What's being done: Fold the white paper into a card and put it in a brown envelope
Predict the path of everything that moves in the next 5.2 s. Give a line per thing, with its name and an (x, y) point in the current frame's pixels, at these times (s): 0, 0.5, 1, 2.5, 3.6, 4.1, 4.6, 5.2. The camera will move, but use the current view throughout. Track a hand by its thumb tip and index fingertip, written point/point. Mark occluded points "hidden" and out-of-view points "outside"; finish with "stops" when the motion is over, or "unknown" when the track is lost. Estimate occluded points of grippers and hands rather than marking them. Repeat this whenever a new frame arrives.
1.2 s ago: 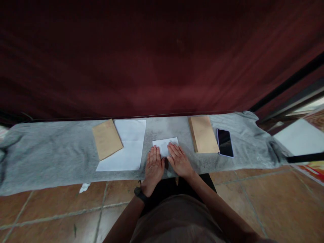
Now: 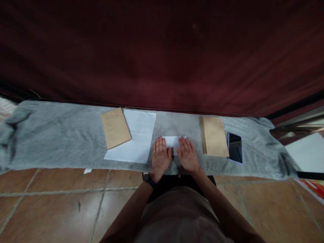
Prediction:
folded white paper card: (174, 144) (174, 144) (174, 144) (174, 144) (174, 144) (175, 147) (177, 143) (177, 152)
left hand: (168, 150)/(164, 139) (168, 150)/(164, 139) (171, 153)/(167, 141) (169, 167)/(167, 154) (166, 149)/(163, 139) (168, 143)/(165, 136) (171, 150)/(162, 137) (170, 150)/(169, 148)
right hand: (177, 150)/(177, 140) (177, 149)/(178, 139) (180, 149)/(183, 139) (174, 154)/(172, 144) (178, 154)/(180, 143) (176, 157)/(176, 144) (186, 146)/(183, 145) (188, 141)/(187, 142)

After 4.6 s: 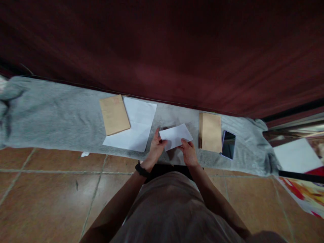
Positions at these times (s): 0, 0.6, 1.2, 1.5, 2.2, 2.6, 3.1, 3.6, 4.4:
folded white paper card: (175, 136) (174, 144) (176, 136) (176, 139) stops
brown envelope: (115, 115) (115, 115) (115, 115) (115, 115) (115, 115) (115, 115) (113, 119) (122, 126) (150, 141)
left hand: (169, 141)/(161, 129) (168, 142)/(167, 140) (170, 140)/(170, 136) (168, 141)/(168, 131) (165, 148)/(165, 139) (121, 124)/(104, 120) (107, 128)/(103, 127) (120, 136)/(114, 139) (161, 155)/(158, 153)
right hand: (183, 139)/(180, 138) (186, 135)/(184, 136) (178, 149)/(171, 142) (177, 152)/(172, 142) (172, 148)/(173, 138) (172, 148)/(173, 138) (172, 148)/(173, 139) (172, 148)/(173, 139) (167, 145)/(164, 140)

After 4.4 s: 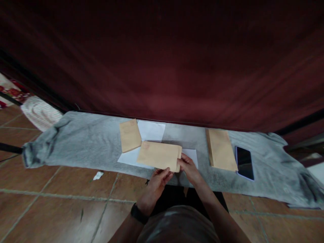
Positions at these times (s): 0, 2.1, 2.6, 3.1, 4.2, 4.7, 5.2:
brown envelope: (159, 157) (170, 174) (152, 164) (149, 163) (155, 158) (162, 157) (167, 156)
left hand: (170, 170)/(168, 169) (170, 186)/(183, 170) (157, 171)/(161, 150) (153, 171)/(157, 150) (161, 166)/(165, 145) (167, 167)/(171, 147) (172, 167)/(177, 147)

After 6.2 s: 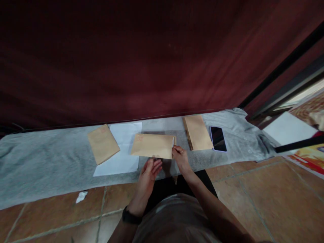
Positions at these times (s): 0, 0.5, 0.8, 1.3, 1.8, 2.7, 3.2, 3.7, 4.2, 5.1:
brown envelope: (153, 146) (154, 144) (155, 143) (156, 141) (159, 143) stops
left hand: (152, 160)/(154, 161) (159, 152)/(156, 154) (159, 151)/(155, 155) (157, 150)/(155, 149) (154, 150)/(152, 141) (168, 145)/(168, 136) (165, 169)/(166, 157) (161, 168)/(164, 161) (160, 166)/(164, 161) (158, 164)/(161, 159)
right hand: (172, 149)/(169, 153) (172, 151)/(170, 149) (174, 151)/(172, 150) (177, 151)/(179, 146) (171, 161)/(166, 156) (170, 162)/(166, 156) (171, 162)/(167, 156) (162, 153)/(158, 145) (160, 139)/(158, 131) (169, 159)/(166, 158)

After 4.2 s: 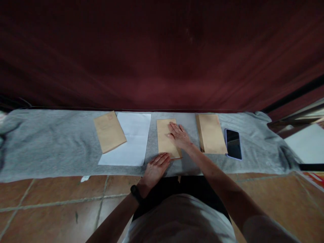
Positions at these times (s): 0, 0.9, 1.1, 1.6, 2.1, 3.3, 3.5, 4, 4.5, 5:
left hand: (168, 164)/(172, 159) (166, 161)/(170, 156) (167, 160)/(169, 155) (167, 159)/(169, 156) (168, 162)/(171, 156) (182, 155)/(180, 144) (181, 147)/(180, 137) (178, 137)/(176, 128) (177, 169)/(177, 155) (172, 173)/(172, 157)
right hand: (169, 135)/(168, 126) (178, 158)/(175, 157) (178, 156)/(175, 155) (172, 171)/(168, 160) (174, 169)/(170, 158) (180, 168)/(177, 158) (180, 167)/(177, 157) (180, 167)/(177, 155) (180, 167)/(177, 156) (174, 172)/(172, 159)

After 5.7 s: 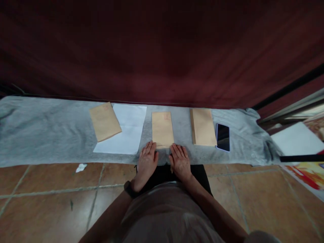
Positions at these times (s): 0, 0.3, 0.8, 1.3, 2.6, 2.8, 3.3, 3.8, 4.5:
brown envelope: (163, 130) (162, 129) (169, 122) (164, 130) stops
left hand: (156, 153)/(156, 143) (157, 143)/(150, 134) (168, 139)/(165, 134) (159, 145)/(159, 136) (173, 152)/(176, 142) (171, 160)/(175, 149) (167, 164)/(169, 151) (164, 164)/(165, 150) (165, 161)/(165, 150)
right hand: (170, 156)/(170, 147) (169, 153)/(169, 146) (176, 141)/(173, 145) (172, 152)/(169, 147) (177, 155)/(176, 141) (174, 153)/(171, 143) (170, 156)/(170, 143) (167, 158)/(165, 146) (165, 130)/(167, 121)

